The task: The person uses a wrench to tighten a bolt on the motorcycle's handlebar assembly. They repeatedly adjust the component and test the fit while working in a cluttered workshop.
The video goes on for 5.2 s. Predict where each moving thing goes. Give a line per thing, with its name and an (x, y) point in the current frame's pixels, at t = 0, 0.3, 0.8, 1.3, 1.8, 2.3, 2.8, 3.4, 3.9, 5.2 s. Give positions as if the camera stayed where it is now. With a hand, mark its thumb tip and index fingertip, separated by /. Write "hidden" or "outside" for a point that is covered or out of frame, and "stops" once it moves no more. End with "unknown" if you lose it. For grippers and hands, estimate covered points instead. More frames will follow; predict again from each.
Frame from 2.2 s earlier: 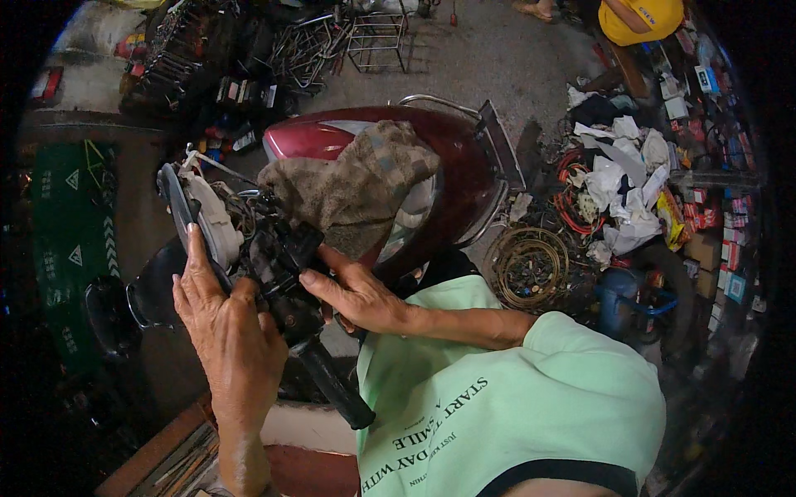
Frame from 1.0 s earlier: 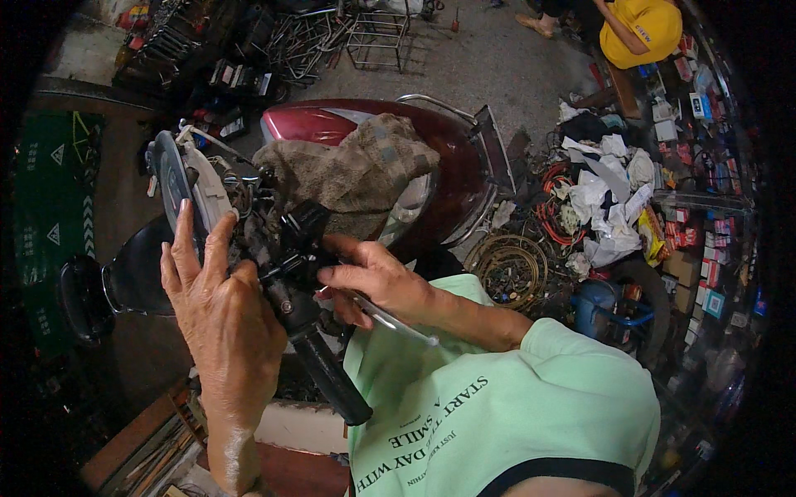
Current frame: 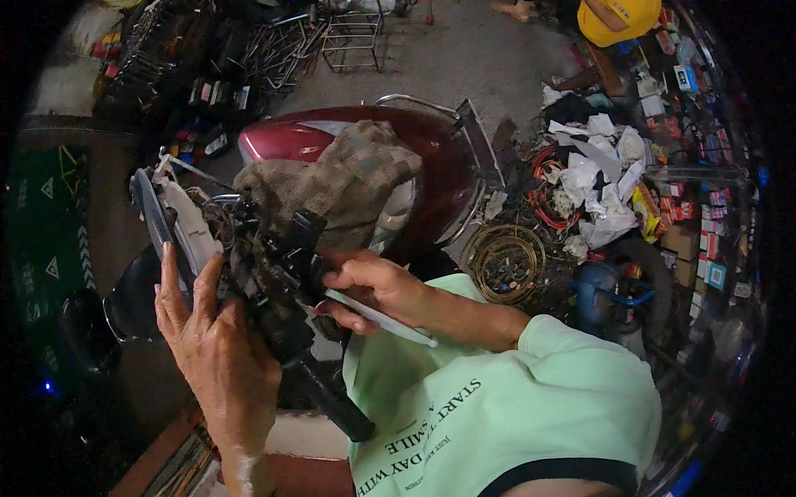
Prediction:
black brake master cylinder with silver lever: (298, 253) (292, 260) (289, 270) (317, 262) (313, 262) (319, 267) (330, 257) (325, 261) (323, 274) (337, 271)
right hand: (330, 279)/(296, 274) (317, 282)/(302, 282) (309, 301)/(289, 282) (343, 273)/(306, 283) (337, 273)/(301, 291) (346, 265)/(301, 297) (330, 302)/(308, 306) (325, 311)/(295, 281) (317, 327)/(307, 321) (332, 319)/(327, 279)

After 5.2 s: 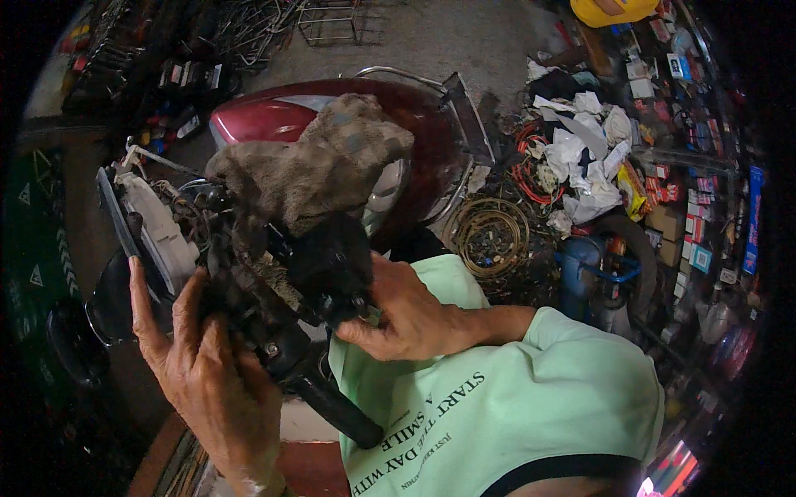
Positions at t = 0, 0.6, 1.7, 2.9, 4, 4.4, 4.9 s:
black brake master cylinder with silver lever: (330, 267) (314, 257) (317, 242) (327, 214) (298, 257) (286, 262) (281, 270)
right hand: (328, 321)/(319, 276) (341, 303)/(315, 282) (348, 263)/(322, 250) (291, 274)/(300, 247) (300, 312)/(290, 277) (293, 318)/(282, 282) (288, 322)/(279, 306)

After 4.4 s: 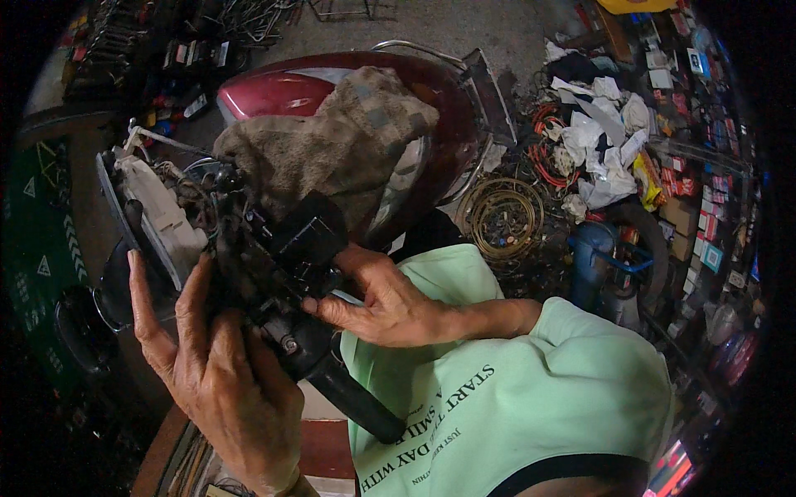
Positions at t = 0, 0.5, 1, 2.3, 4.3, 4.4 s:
right hand: (311, 306)/(299, 268) (306, 311)/(295, 293) (310, 305)/(291, 268) (315, 296)/(291, 266) (316, 304)/(305, 298) (316, 302)/(306, 299)

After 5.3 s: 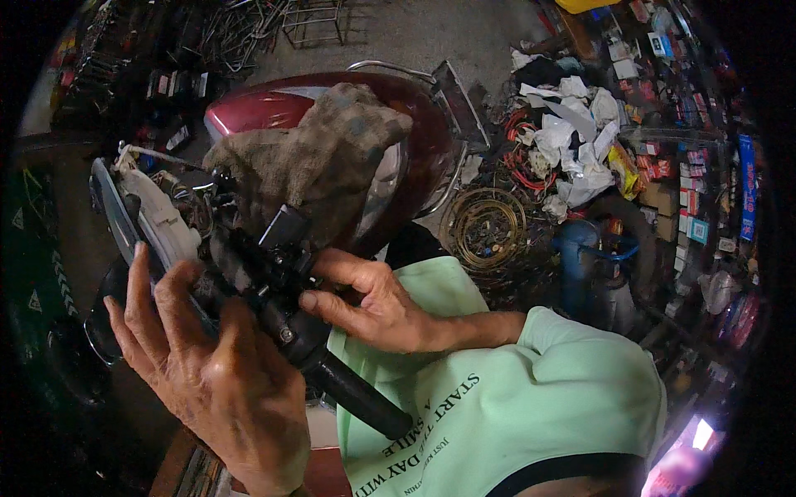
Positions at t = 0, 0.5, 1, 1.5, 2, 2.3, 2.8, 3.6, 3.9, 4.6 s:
black brake master cylinder with silver lever: (281, 253) (277, 259) (273, 262) (271, 262) (268, 265) (269, 263) (270, 263) (287, 262) (285, 253) (286, 255)
left hand: (240, 327)/(227, 318) (244, 332)/(227, 317) (234, 327)/(224, 314) (232, 340)/(228, 318) (229, 334)/(224, 316) (223, 328)/(225, 316) (223, 328)/(225, 315) (234, 325)/(233, 304) (238, 322)/(234, 299) (242, 337)/(251, 291)
right hand: (304, 301)/(294, 282) (306, 298)/(292, 276) (305, 301)/(289, 275) (301, 303)/(284, 275) (301, 303)/(286, 272) (301, 303)/(283, 269) (301, 302)/(284, 275) (309, 298)/(303, 271) (305, 296)/(303, 260) (312, 294)/(276, 198)

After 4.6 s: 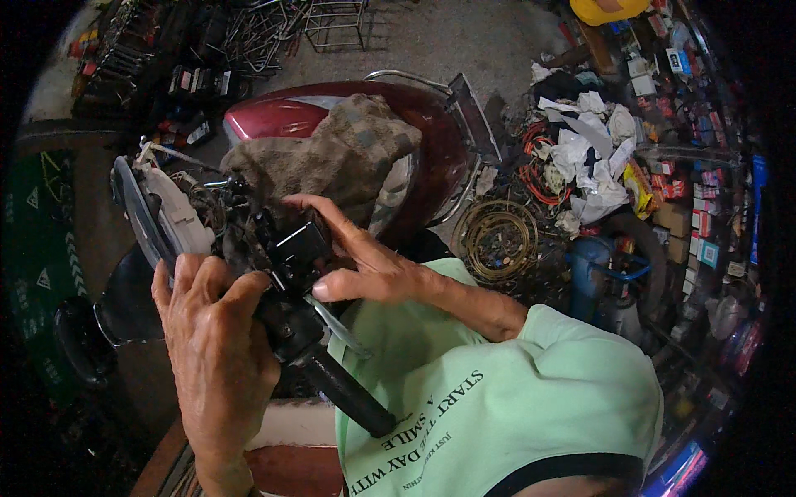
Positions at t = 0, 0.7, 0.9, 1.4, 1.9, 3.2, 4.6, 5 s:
black brake master cylinder with silver lever: (294, 256) (288, 251) (286, 248) (279, 246) (279, 250) (280, 255) stops
left hand: (246, 327)/(257, 287) (244, 319)/(251, 286) (243, 310)/(244, 289) (237, 319)/(236, 290) (240, 311)/(228, 301) (237, 326)/(233, 308) (241, 317)/(236, 306) (237, 333)/(234, 319)
right hand: (315, 294)/(288, 202) (308, 266)/(280, 210) (303, 271)/(277, 191) (290, 277)/(278, 195) (294, 278)/(278, 201) (293, 285)/(278, 206) (297, 285)/(278, 206) (300, 286)/(277, 209)

